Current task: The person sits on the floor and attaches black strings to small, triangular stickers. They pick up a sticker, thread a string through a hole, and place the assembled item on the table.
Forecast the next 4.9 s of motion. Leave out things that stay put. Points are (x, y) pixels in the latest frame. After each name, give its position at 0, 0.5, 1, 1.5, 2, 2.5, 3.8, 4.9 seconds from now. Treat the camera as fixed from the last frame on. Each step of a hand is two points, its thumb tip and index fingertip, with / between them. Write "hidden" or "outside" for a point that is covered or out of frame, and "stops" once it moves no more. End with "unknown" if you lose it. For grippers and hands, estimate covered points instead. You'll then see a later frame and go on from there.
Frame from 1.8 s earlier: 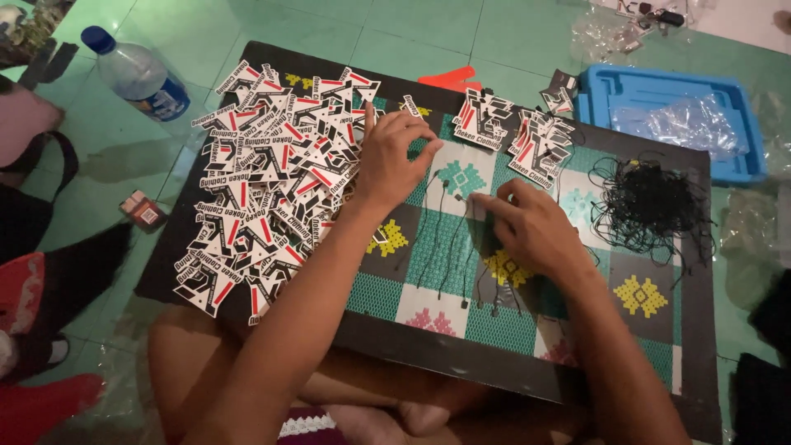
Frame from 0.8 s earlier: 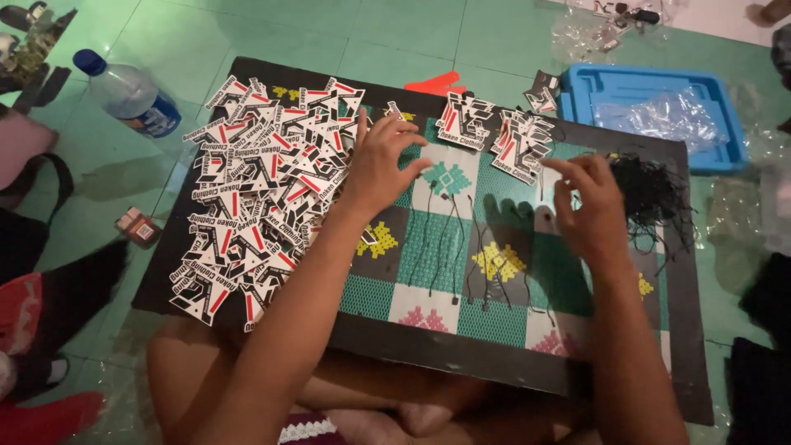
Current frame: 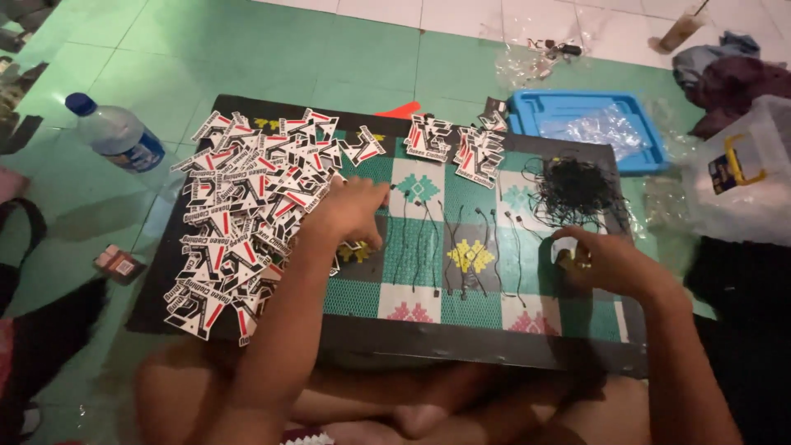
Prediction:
small bunch of black strings: (460, 251) (460, 249) (452, 251) (451, 248) (453, 251) (453, 251) (463, 238) (464, 204)
left hand: (379, 250)/(384, 211) (407, 264)/(409, 218) (436, 270)/(433, 214) (442, 268)/(441, 209) (438, 230)/(463, 234) (445, 229)/(447, 211) (459, 226)/(445, 201) (379, 161)/(381, 152)
right hand: (568, 268)/(555, 239) (520, 281)/(514, 230) (471, 272)/(473, 222) (481, 260)/(477, 220) (479, 281)/(474, 271) (485, 264)/(475, 242) (464, 219)/(467, 214) (474, 244)/(469, 233)

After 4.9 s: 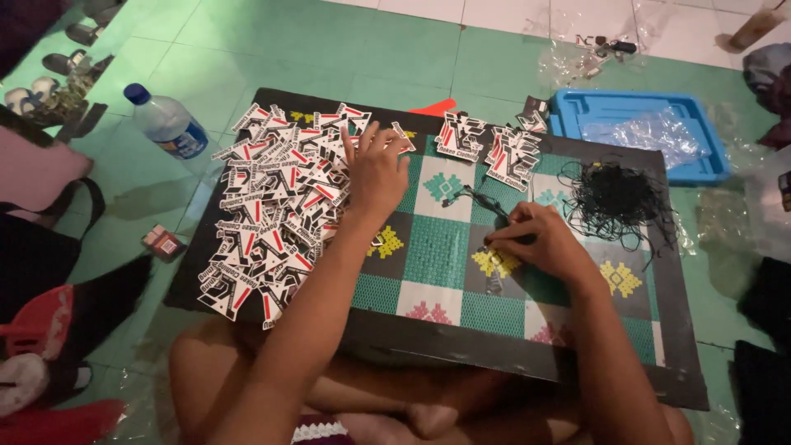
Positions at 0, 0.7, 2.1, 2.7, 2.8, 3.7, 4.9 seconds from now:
white, black and red logo sticker: (398, 140) (403, 151) (399, 149) (403, 155) (401, 144) (433, 168) (459, 159)
small bunch of black strings: (487, 206) (496, 204) (491, 200) (512, 227) (509, 227) (505, 235) (528, 232)
left hand: (406, 159)/(408, 149) (400, 165)/(400, 151) (400, 164)/(389, 151) (390, 163)/(398, 156) (389, 153)/(393, 142) (435, 163)/(431, 157) (463, 180)/(469, 174)
right hand: (498, 248)/(493, 236) (530, 208)/(530, 200) (506, 213)/(510, 199) (551, 247)/(549, 239) (543, 234)/(540, 225) (522, 232)/(515, 220) (518, 181)/(524, 192)

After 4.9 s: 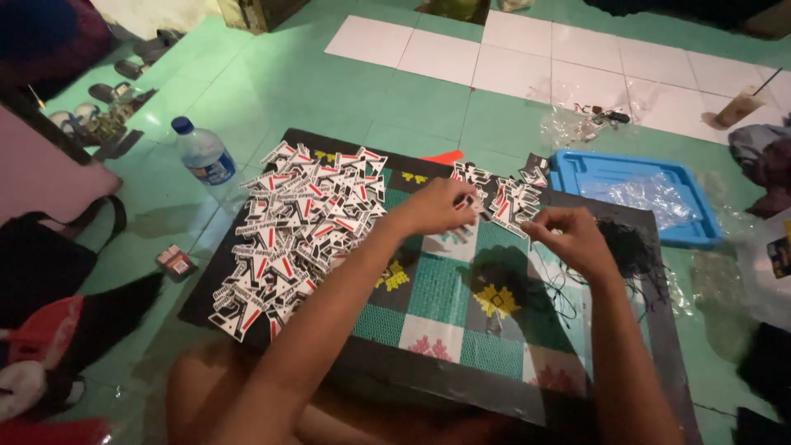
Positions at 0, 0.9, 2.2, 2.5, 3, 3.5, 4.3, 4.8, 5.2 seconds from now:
white, black and red logo sticker: (470, 204) (472, 219) (463, 215) (460, 215) (464, 214) (472, 223) (477, 222) stops
black string with fastener: (519, 232) (488, 232) (509, 217) (516, 212) (493, 222) (484, 226) (490, 225) stops
left hand: (472, 224)/(478, 218) (469, 208)/(479, 207) (478, 221)/(475, 219) (474, 217)/(472, 215) (479, 213)/(477, 211) (482, 216)/(482, 213) (482, 226)/(486, 212) stops
right hand: (523, 228)/(528, 238) (487, 229)/(490, 220) (548, 199)/(548, 201) (571, 201)/(572, 199) (504, 229)/(506, 221) (485, 226)/(484, 219) (493, 218)/(496, 216) (501, 219)/(502, 215) (493, 218)/(494, 215)

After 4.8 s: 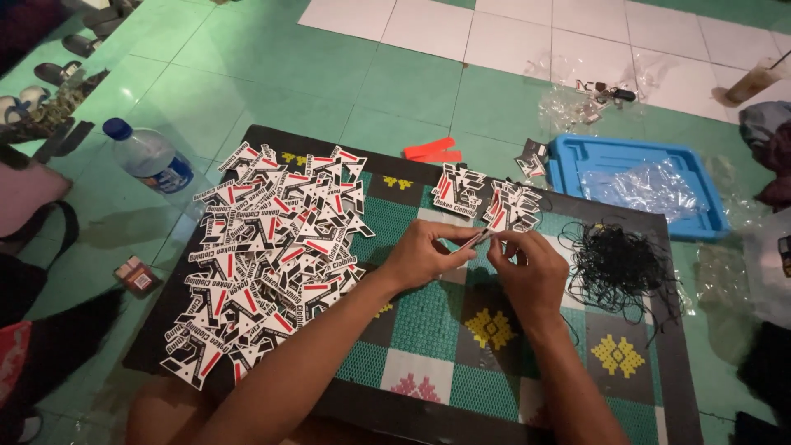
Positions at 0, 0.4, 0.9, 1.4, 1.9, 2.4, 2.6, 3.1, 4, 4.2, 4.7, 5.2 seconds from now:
white, black and red logo sticker: (472, 241) (470, 241) (464, 245) (456, 224) (450, 234) (430, 300) (428, 303) (428, 294) stops
black string with fastener: (487, 240) (485, 242) (481, 248) (514, 224) (511, 216) (482, 258) (472, 260) (430, 317) (410, 327) stops
black string with fastener: hidden hidden hidden hidden hidden hidden hidden hidden (485, 286) (489, 289) (507, 279) (508, 277)
left hand: (478, 253)/(483, 230) (473, 253)/(485, 235) (471, 246)/(476, 242) (460, 228)/(462, 223) (451, 237)/(462, 209) (437, 283)/(432, 279) (431, 282)/(423, 282) (429, 277)/(418, 274) (371, 202)/(355, 182) (370, 199)/(346, 169) (362, 192)/(335, 163) (354, 187)/(336, 161)
right hand: (495, 240)/(496, 237) (486, 241)/(487, 240) (479, 254)/(480, 243) (565, 219)/(573, 230) (567, 223)/(567, 228) (532, 232)/(532, 229) (512, 230)/(512, 224) (456, 351)/(450, 349) (492, 288)/(488, 281) (492, 293)/(488, 286) (511, 280)/(506, 268) (510, 278)/(504, 270)

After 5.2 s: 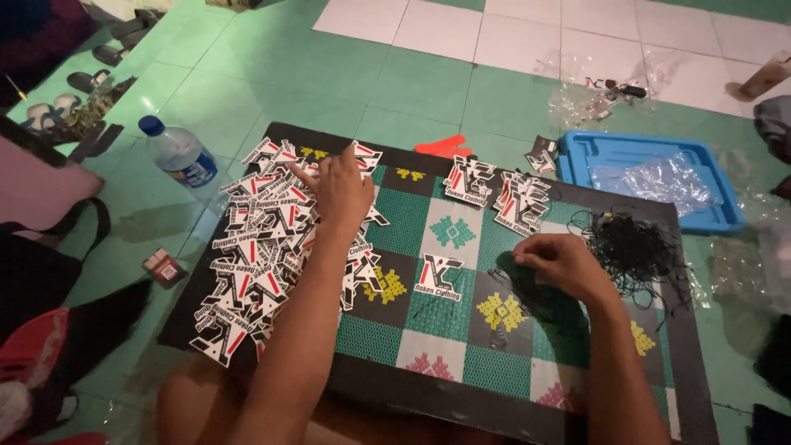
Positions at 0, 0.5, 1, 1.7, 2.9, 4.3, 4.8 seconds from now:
white, black and red logo sticker: hidden hidden (427, 173) (455, 201) (454, 246) (460, 222) (460, 214)
black string with fastener: (517, 261) (517, 262) (523, 248) (511, 236) (480, 243) (493, 228) (486, 223)
left hand: (368, 177)/(351, 153) (363, 162)/(362, 167) (408, 166)/(416, 155) (436, 192)/(445, 179) (475, 237)/(467, 252) (472, 230)/(483, 184) (476, 223)/(484, 206)
right hand: (519, 261)/(513, 254) (518, 262)/(516, 260) (526, 247)/(519, 247) (513, 234)/(512, 230) (485, 245)/(488, 240) (501, 224)/(500, 218) (491, 237)/(488, 227)

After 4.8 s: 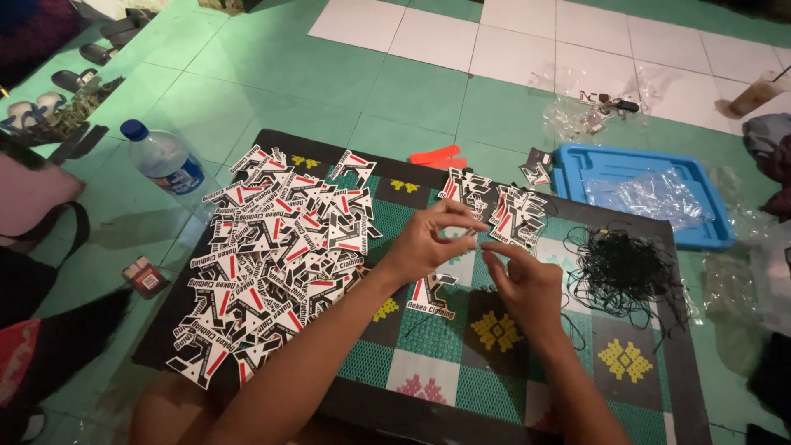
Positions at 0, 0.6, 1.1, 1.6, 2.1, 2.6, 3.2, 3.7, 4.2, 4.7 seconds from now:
white, black and red logo sticker: (456, 235) (468, 247) (465, 247) (459, 251) (473, 256) (436, 270) (413, 299) stops
black string with fastener: (482, 244) (487, 251) (483, 251) (481, 254) (485, 246) (474, 254) (440, 278) (444, 275) (453, 275) (451, 273)
left hand: (472, 243)/(481, 225) (486, 259)/(485, 241) (479, 257)/(483, 241) (472, 261)/(480, 250) (473, 250)/(479, 242) (436, 254)/(445, 245) (412, 286)/(421, 281) (421, 284)/(421, 281) (420, 287)/(419, 284) (426, 283)/(422, 281)
right hand: (487, 257)/(484, 247) (483, 256)/(487, 254) (486, 252)/(490, 252) (485, 253)/(480, 244) (492, 251)/(499, 253) (533, 239)/(536, 245) (466, 296)/(459, 292) (467, 294)/(468, 296) (479, 281)/(486, 269) (470, 282)/(470, 277)

